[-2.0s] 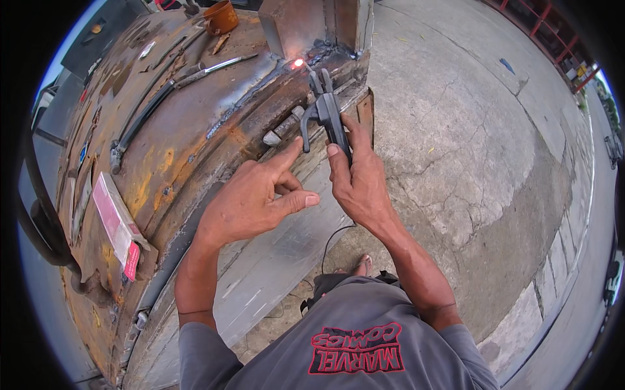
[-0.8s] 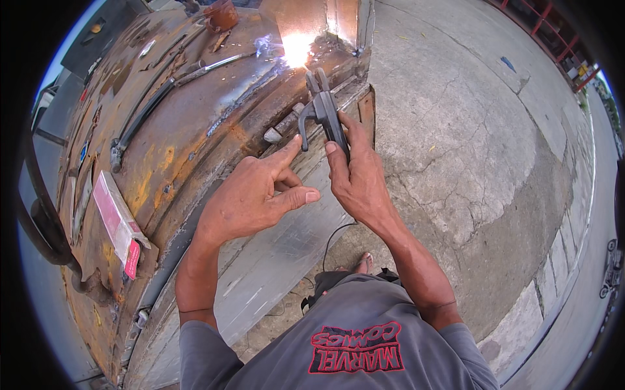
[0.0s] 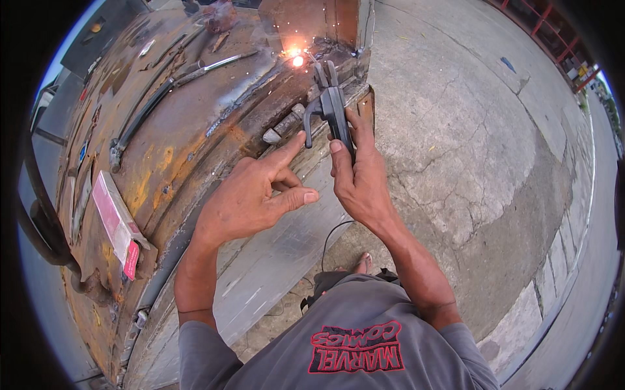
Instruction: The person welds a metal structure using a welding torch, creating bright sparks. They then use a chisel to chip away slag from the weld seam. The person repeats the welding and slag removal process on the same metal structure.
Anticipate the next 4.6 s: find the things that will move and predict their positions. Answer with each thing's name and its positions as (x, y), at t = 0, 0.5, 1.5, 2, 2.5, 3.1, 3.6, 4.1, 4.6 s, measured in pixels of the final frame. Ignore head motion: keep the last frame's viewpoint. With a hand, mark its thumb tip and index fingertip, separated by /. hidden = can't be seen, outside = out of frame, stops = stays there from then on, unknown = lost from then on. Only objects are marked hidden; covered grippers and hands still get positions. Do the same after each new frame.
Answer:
black welding electrode holder: (333, 106) (341, 111) (332, 141) (329, 134) (335, 118) (328, 119) (325, 116) (326, 115) (332, 113)
left hand: (316, 199)/(296, 142) (317, 199)/(305, 149) (312, 189)/(291, 193) (307, 174)/(294, 182) (315, 191)/(298, 152) (315, 194)/(292, 157) (316, 191)/(293, 153) (316, 191)/(294, 152) (318, 195)/(299, 149)
right hand: (335, 145)/(344, 117) (345, 147)/(355, 116) (337, 182)/(343, 155) (330, 175)/(339, 149) (337, 158)/(347, 135) stops

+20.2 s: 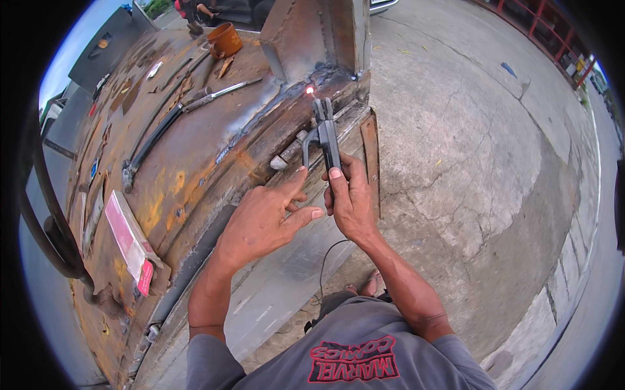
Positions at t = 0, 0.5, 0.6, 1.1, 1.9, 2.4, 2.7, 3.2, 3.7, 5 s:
black welding electrode holder: (326, 136) (325, 135) (324, 135) (320, 137) (323, 136) (323, 137) (325, 133) (323, 132) (349, 139) (351, 142)
left hand: (321, 214)/(299, 170) (320, 213)/(298, 171) (319, 214)/(297, 171) (319, 213)/(294, 175) (320, 215)/(298, 171) (319, 213)/(296, 172) (321, 215)/(299, 168) (321, 215)/(295, 170) (320, 215)/(310, 176) (323, 216)/(308, 173)
right hand: (333, 169)/(334, 157) (332, 169)/(332, 155) (332, 169)/(332, 155) (329, 170)/(329, 158) (331, 170)/(331, 157) (331, 171)/(332, 156) (333, 166)/(334, 153) (331, 165)/(332, 154) (353, 170)/(354, 156) (363, 142)/(349, 141)

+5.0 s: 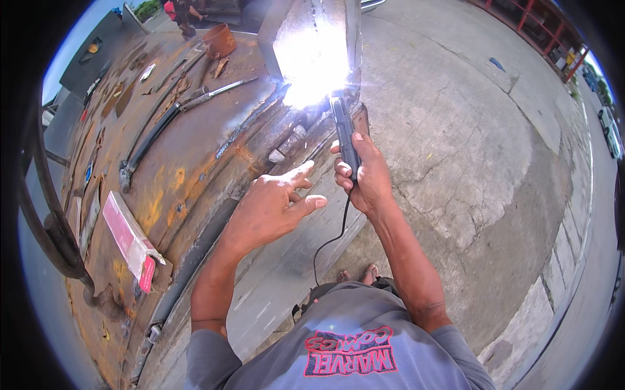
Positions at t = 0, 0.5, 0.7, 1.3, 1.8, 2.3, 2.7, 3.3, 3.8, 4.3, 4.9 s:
black welding electrode holder: (345, 135) (358, 132) (325, 163) (298, 310) (307, 365) (345, 367) (329, 370) (342, 362) (367, 368) stops
steel chisel: (218, 92) (218, 92) (218, 92) (218, 92) (218, 92) (210, 95) (211, 94) (436, 54) (410, 54) (378, 77) (385, 99)
left hand: (321, 204)/(305, 165) (344, 215)/(329, 198) (365, 220)/(344, 183) (333, 295)/(330, 288) (322, 346)/(333, 352) (340, 353)/(351, 355) (325, 351)/(336, 354) (345, 351)/(356, 351) (368, 355)/(380, 354) (366, 357)/(379, 355) (363, 356)/(375, 355)
right hand: (356, 133)/(343, 134) (375, 157)/(366, 153) (357, 189)/(349, 178) (348, 283)/(324, 282) (302, 206)/(287, 201) (218, 101)/(220, 101) (210, 96)/(205, 88) (420, 63)/(409, 58) (404, 54)/(392, 50) (366, 81)/(360, 73) (368, 104)/(362, 91)

